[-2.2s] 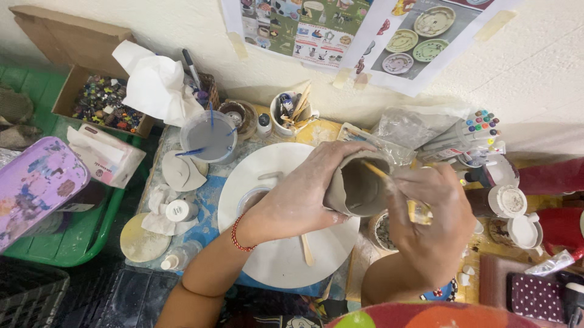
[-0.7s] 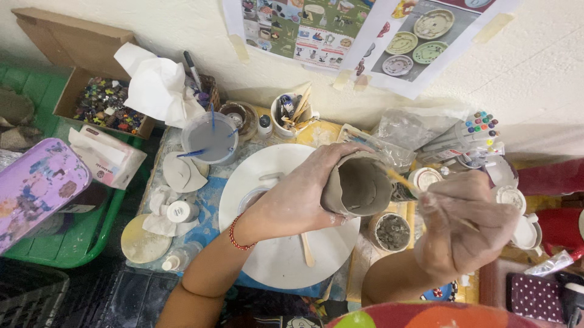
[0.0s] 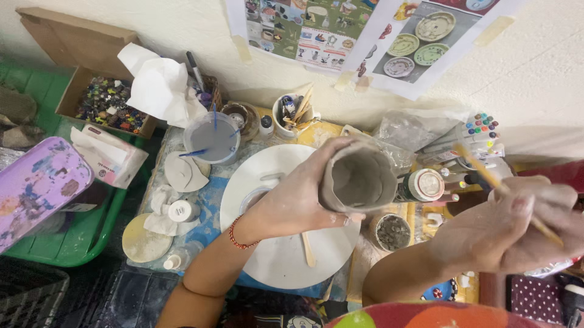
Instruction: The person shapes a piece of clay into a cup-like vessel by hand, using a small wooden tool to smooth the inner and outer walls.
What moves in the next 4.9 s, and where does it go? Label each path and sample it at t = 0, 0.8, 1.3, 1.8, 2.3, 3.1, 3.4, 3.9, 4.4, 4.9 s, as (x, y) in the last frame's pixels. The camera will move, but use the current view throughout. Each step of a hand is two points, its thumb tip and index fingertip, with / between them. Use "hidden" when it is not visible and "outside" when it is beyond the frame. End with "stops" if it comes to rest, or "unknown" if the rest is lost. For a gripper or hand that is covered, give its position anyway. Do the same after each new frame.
gray clay cup: (359, 178) (294, 137) (357, 194) (373, 202) (370, 196) (371, 193) (372, 194) (370, 194) (370, 196) (369, 200)
thin yellow wooden modeling tool: (509, 195) (343, 179) (487, 167) (425, 195) (427, 202) (426, 199) (437, 196) (443, 187) (447, 194) (439, 194)
left hand: (350, 225)/(356, 142) (330, 196)/(274, 100) (352, 244)/(357, 151) (361, 242)/(384, 163) (354, 236)/(373, 158) (363, 237)/(375, 156) (362, 239)/(378, 158) (359, 235)/(377, 157) (359, 236)/(378, 160) (353, 233)/(378, 164)
right hand: (518, 187)/(534, 203) (292, 203)/(288, 191) (509, 177)/(490, 178) (431, 195)/(431, 193) (444, 205)/(466, 205) (438, 201)/(437, 197) (457, 198)/(468, 194) (458, 189)/(469, 185) (472, 189)/(479, 188) (445, 194)/(460, 196)

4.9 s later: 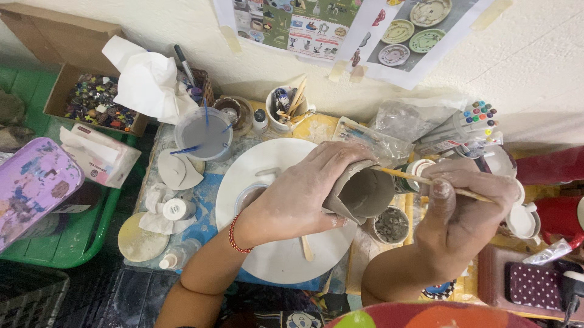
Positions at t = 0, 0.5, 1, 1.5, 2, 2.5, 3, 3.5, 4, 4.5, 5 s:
thin yellow wooden modeling tool: (432, 183) (410, 180) (416, 186) (410, 181) (418, 189) (451, 189) (435, 173) (462, 173) (442, 166) (433, 170) (451, 184)
left hand: (346, 225)/(369, 155) (348, 228)/(367, 152) (348, 231)/(369, 153) (349, 231)/(371, 153) (348, 229)/(367, 150) (349, 230)/(370, 154) (350, 235)/(371, 155) (354, 233)/(368, 153) (343, 241)/(362, 157) (340, 242)/(365, 154) (348, 242)/(364, 156)
right hand: (438, 183)/(454, 184) (419, 177)/(434, 174) (424, 189)/(439, 183) (414, 178)/(431, 179) (423, 186)/(441, 180) (473, 186)/(474, 182) (457, 172)/(461, 170) (490, 162)/(492, 164) (464, 154)/(473, 156) (461, 163)/(468, 165) (473, 174)/(490, 177)

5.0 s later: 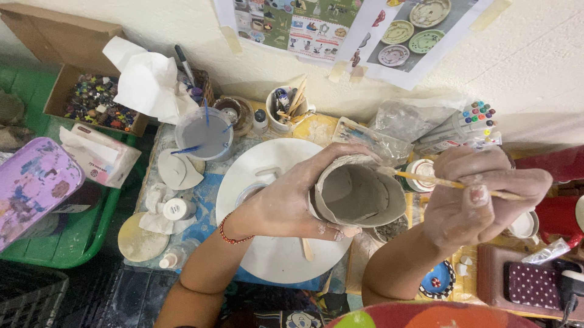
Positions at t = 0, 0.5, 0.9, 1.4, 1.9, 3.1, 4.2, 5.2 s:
gray clay cup: (360, 190) (359, 188) (359, 184) (360, 192) (359, 192) (360, 169) (302, 134) (366, 204)
thin yellow wooden modeling tool: (452, 184) (445, 180) (450, 189) (446, 182) (433, 181) (488, 158) hidden (422, 188)
left hand: (349, 241)/(365, 155) (342, 237)/(365, 149) (345, 233)/(364, 148) (348, 232)/(370, 157) (346, 232)/(366, 154) (364, 217)/(354, 128) (330, 193)/(294, 100) (348, 244)/(379, 162)
right hand: (473, 174)/(490, 176) (470, 167)/(479, 177) (468, 188)/(476, 184) (470, 183)/(468, 174) (454, 177)/(453, 172) (521, 163)/(509, 163) (278, 184)/(279, 175) (423, 188)/(428, 179)

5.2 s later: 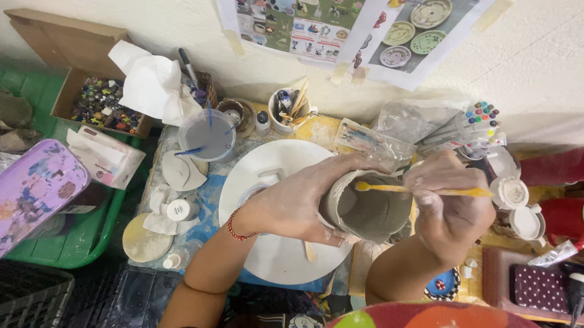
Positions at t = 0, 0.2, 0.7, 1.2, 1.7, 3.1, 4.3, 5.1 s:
gray clay cup: (368, 206) (370, 212) (367, 209) (368, 211) (366, 203) (365, 215) (360, 198) (362, 191)
thin yellow wooden modeling tool: (423, 190) (421, 189) (435, 204) (417, 191) (420, 194) (417, 186) (434, 192) (411, 180)
left hand: (349, 246)/(380, 165) (350, 251)/(377, 174) (350, 249)/(379, 172) (349, 249)/(380, 171) (352, 243)/(375, 164) (344, 253)/(372, 172) (348, 246)/(373, 163) (348, 236)/(365, 160)
right hand: (425, 191)/(429, 182) (418, 188)/(433, 178) (436, 198)/(465, 189) (412, 190)/(429, 178) (419, 193)/(443, 185) (423, 185)/(437, 180) (439, 186)/(458, 181) (414, 170)/(435, 175)

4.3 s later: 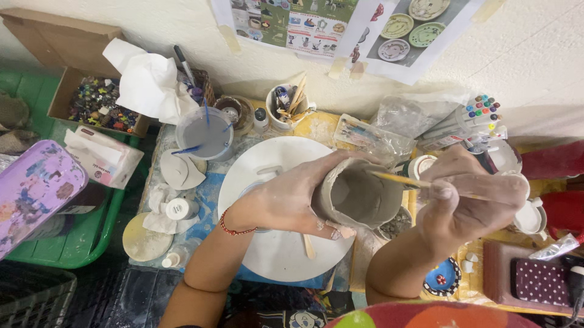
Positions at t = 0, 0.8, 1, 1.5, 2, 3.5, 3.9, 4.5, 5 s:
gray clay cup: (359, 193) (360, 187) (359, 188) (357, 183) (360, 190) (329, 153) (358, 184) (366, 199) (365, 193)
thin yellow wooden modeling tool: (433, 186) (410, 174) (404, 173) (407, 175) (402, 174) (426, 133) (448, 186) (432, 189) (421, 180)
left hand: (347, 242)/(371, 158) (347, 232)/(364, 155) (349, 233)/(366, 156) (348, 222)/(363, 150) (345, 231)/(363, 159) (340, 201)/(312, 113) (355, 229)/(359, 144) (351, 238)/(377, 161) (353, 235)/(376, 152)
right hand: (439, 179)/(458, 174) (414, 164)/(434, 169) (407, 163)/(427, 166) (400, 162)/(424, 166) (393, 168)/(428, 161) (409, 128)/(405, 129) (476, 194)/(475, 179) (457, 194)/(470, 179) (452, 184)/(456, 173)

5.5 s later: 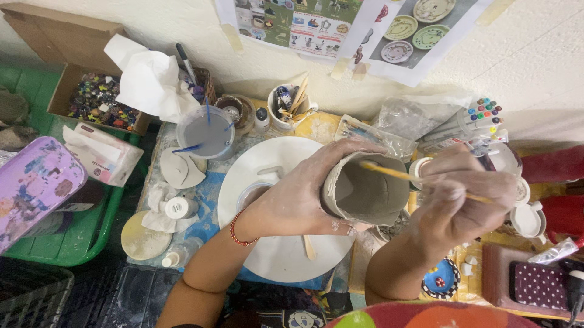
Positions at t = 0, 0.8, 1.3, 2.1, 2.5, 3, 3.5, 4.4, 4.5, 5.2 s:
gray clay cup: (365, 190) (364, 190) (366, 196) (361, 194) (361, 194) (360, 190) (359, 184) (339, 143) stops
thin yellow wooden modeling tool: (427, 182) (420, 181) (415, 171) (425, 163) (422, 169) (420, 159) (427, 169) (356, 205) (333, 209) (343, 210)
left hand: (359, 235)/(374, 152) (358, 236)/(375, 144) (361, 237)/(382, 159) (354, 236)/(373, 149) (353, 236)/(370, 148) (353, 236)/(371, 143) (356, 232)/(364, 131) (335, 151)/(326, 99) (320, 143)/(328, 101) (340, 150)/(333, 102)
right hand: (455, 184)/(457, 175) (446, 188)/(449, 176) (450, 162)/(443, 164) (454, 158)/(448, 160) (454, 161)/(445, 162) (446, 156)/(439, 159) (463, 165)/(452, 166) (353, 224)/(356, 216) (348, 227)/(350, 220) (355, 230)/(353, 228)

